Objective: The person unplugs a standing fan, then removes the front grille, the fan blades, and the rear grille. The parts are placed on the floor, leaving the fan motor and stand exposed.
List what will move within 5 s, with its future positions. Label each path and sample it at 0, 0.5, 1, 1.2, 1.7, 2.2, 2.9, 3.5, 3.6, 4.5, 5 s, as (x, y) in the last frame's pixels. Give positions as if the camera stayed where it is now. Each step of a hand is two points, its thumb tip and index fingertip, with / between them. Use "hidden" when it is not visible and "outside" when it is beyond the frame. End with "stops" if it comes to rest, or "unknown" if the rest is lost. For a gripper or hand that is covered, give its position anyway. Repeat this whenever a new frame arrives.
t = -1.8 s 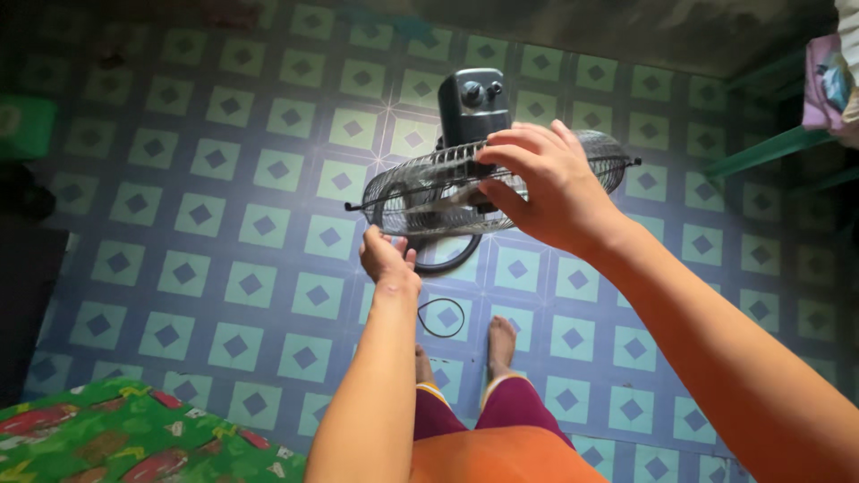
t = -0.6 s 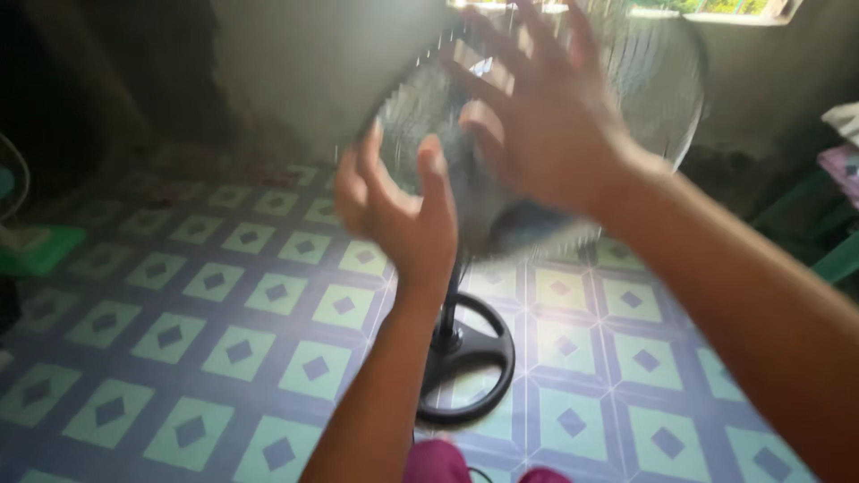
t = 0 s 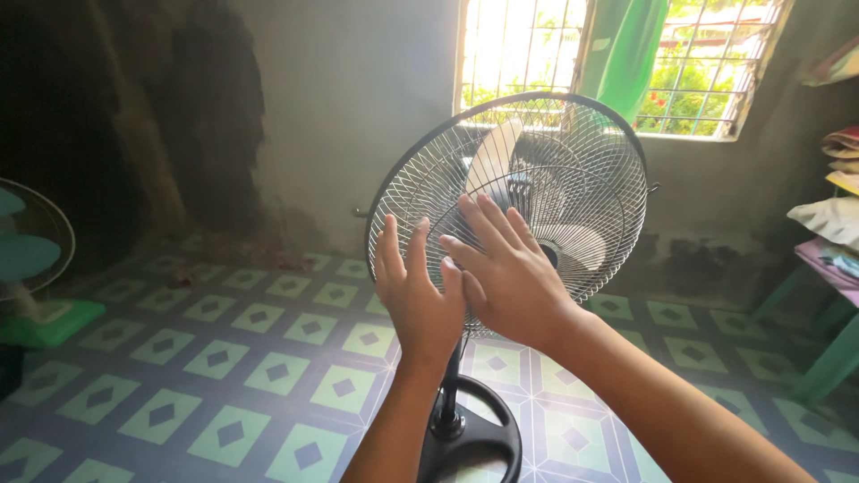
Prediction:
left hand: (446, 263)/(423, 220) (431, 288)/(414, 263) (498, 331)/(487, 298) (484, 307)/(474, 287) (482, 286)/(476, 275) (498, 330)/(494, 310) (435, 333)/(438, 323) (426, 326)/(443, 328) (422, 323)/(443, 326) (411, 321)/(427, 326) (524, 357)/(526, 351)
right hand: (462, 275)/(445, 239) (457, 301)/(439, 265) (581, 315)/(570, 242) (614, 277)/(608, 198) (618, 231)/(595, 170) (507, 355)/(489, 317) (461, 382)/(450, 363) (458, 350)/(441, 341) (460, 352)/(444, 344) (553, 353)/(548, 352) (583, 317)/(575, 302)

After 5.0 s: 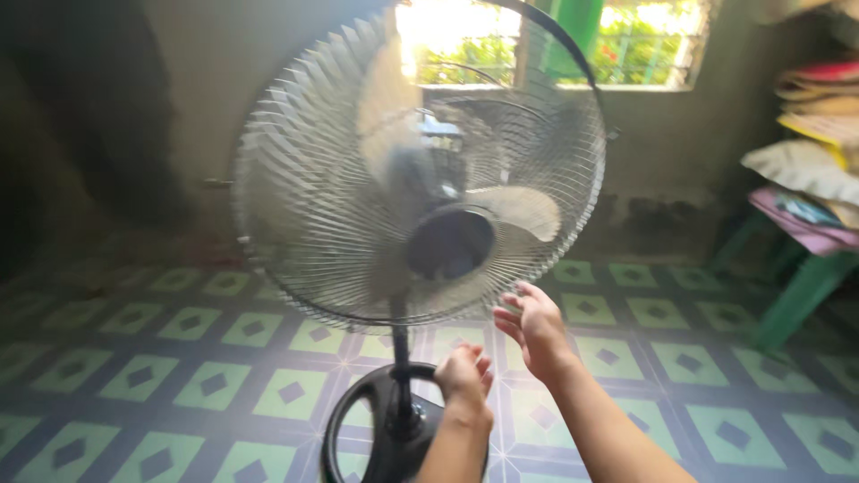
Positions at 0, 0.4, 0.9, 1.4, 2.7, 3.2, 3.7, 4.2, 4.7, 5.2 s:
front wire fan grille with dark center disc: (435, 199) (435, 199) (435, 199) (416, 226) (434, 143) (620, 154) (726, 243) (775, 327) (844, 392) outside
left hand: (467, 350)/(468, 343) (509, 321)/(500, 311) (515, 311)/(499, 304) (417, 337)/(365, 342) (304, 233)/(219, 258) (425, 235)/(323, 209) (483, 276)/(429, 238) (432, 256)/(464, 272) (488, 290)/(506, 286) outside/(595, 471)
right hand: (524, 298)/(517, 283) (520, 309)/(510, 306) (508, 321)/(502, 304) (560, 266)/(569, 243) (681, 152)/(667, 156) (850, 184)/(843, 155) outside outside outside outside

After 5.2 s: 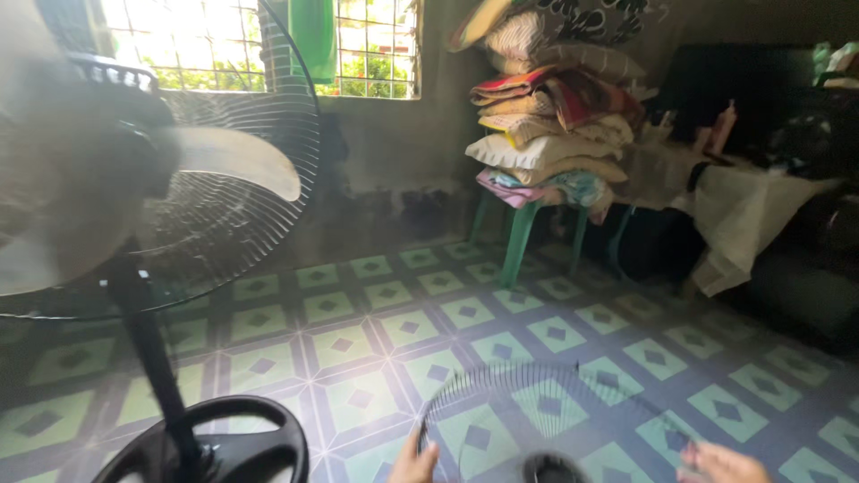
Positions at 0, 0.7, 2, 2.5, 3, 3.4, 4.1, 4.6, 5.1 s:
front wire fan grille with dark center disc: (553, 449) (526, 437) (540, 482) outside outside outside hidden hidden hidden
black blade lock cap: (145, 161) (145, 161) (145, 161) (145, 161) (145, 161) (145, 161) (145, 161) (145, 161) (135, 85)
left hand: (436, 440)/(428, 427) (397, 400)/(393, 380) (425, 426)/(418, 409) outside (464, 480)/(457, 455) (339, 365)/(338, 344) (100, 282)/(103, 252) (124, 126)/(117, 101) (80, 63)/(16, 54)
right hand: (690, 439)/(678, 434) (663, 425)/(656, 413) outside outside outside (557, 385)/(557, 369) (340, 250)/(342, 223) (177, 133)/(187, 109) (117, 122)/(168, 89)

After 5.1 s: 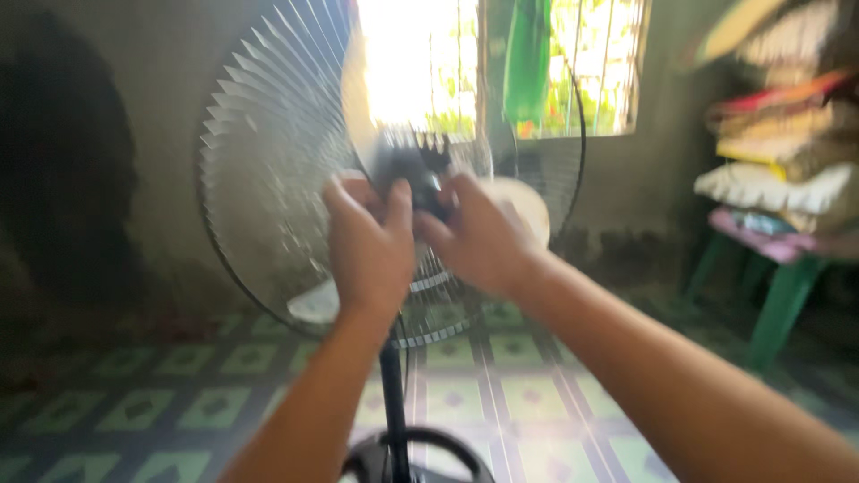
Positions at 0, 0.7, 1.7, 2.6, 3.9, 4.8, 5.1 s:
black blade lock cap: (432, 199) (436, 213) (438, 215) (442, 220) (443, 226) (439, 304) (431, 289)
left hand: (404, 188)/(363, 181) (402, 196)/(389, 200) (403, 201)/(389, 203) (406, 203)/(388, 199) (407, 206)/(393, 209) (404, 291)/(397, 301) (387, 273)/(384, 289)
right hand: (418, 228)/(446, 196) (422, 228)/(447, 197) (441, 201)/(461, 225) (492, 287)/(466, 264) (490, 274)/(467, 208) (442, 312)/(465, 305) (422, 284)/(446, 287)

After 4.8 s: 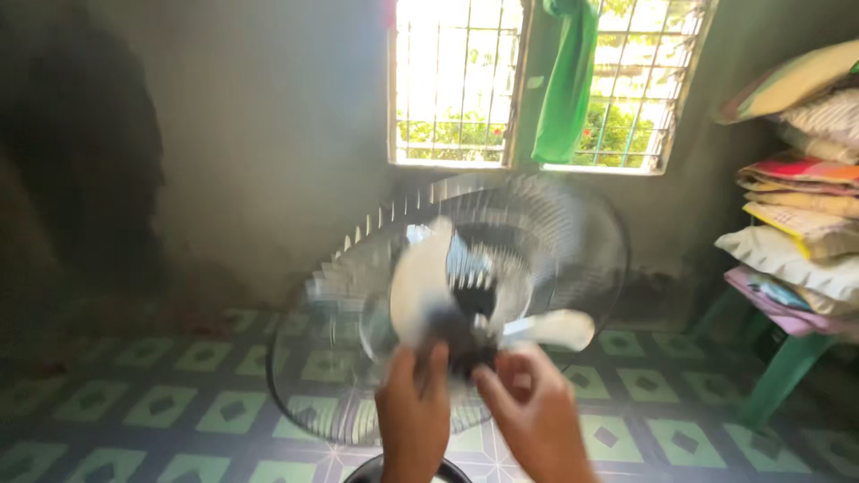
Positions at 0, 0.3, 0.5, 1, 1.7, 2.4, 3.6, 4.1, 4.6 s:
black blade lock cap: (472, 360) (466, 345) (460, 324) (470, 346) (479, 334) (479, 342) (494, 342) stops
left hand: (439, 348)/(430, 353) (423, 327)/(417, 339) (412, 305)/(420, 336) (410, 305)/(418, 331) (418, 317)/(431, 331) (424, 325)/(432, 340) (437, 324)/(447, 334) stops
right hand: (478, 376)/(500, 367) (460, 345)/(481, 342) (457, 318)/(471, 327) (481, 339)/(485, 345) (496, 321)/(486, 340) (505, 332)/(478, 345) (524, 335)/(489, 356) (531, 338)/(488, 362) (525, 327)/(482, 349)

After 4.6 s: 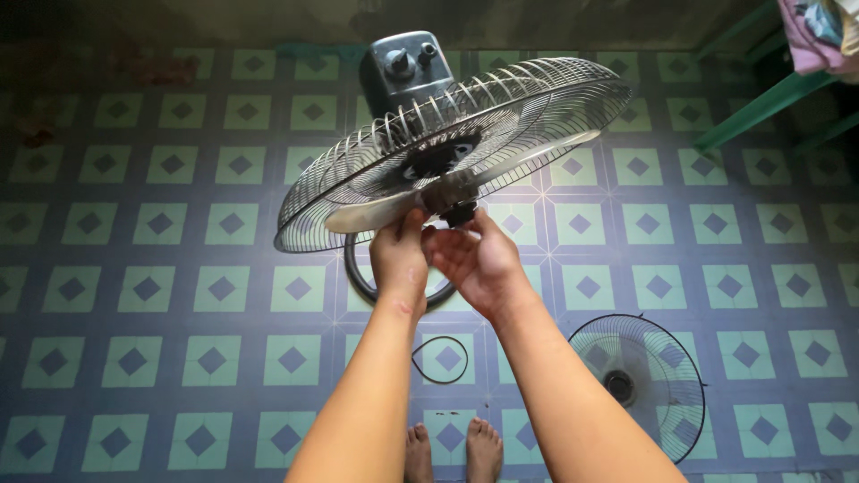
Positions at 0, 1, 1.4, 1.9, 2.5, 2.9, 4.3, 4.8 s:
black blade lock cap: (459, 213) (464, 217) (464, 218) (465, 217) (464, 220) (464, 219) (466, 215) (468, 232)
right hand: (479, 206)/(449, 217) (487, 218)/(460, 226) (487, 217)/(475, 219) (486, 213)/(459, 223) (479, 220)/(460, 223) (482, 220)/(454, 228) (481, 209)/(479, 209) (493, 216)/(465, 218)

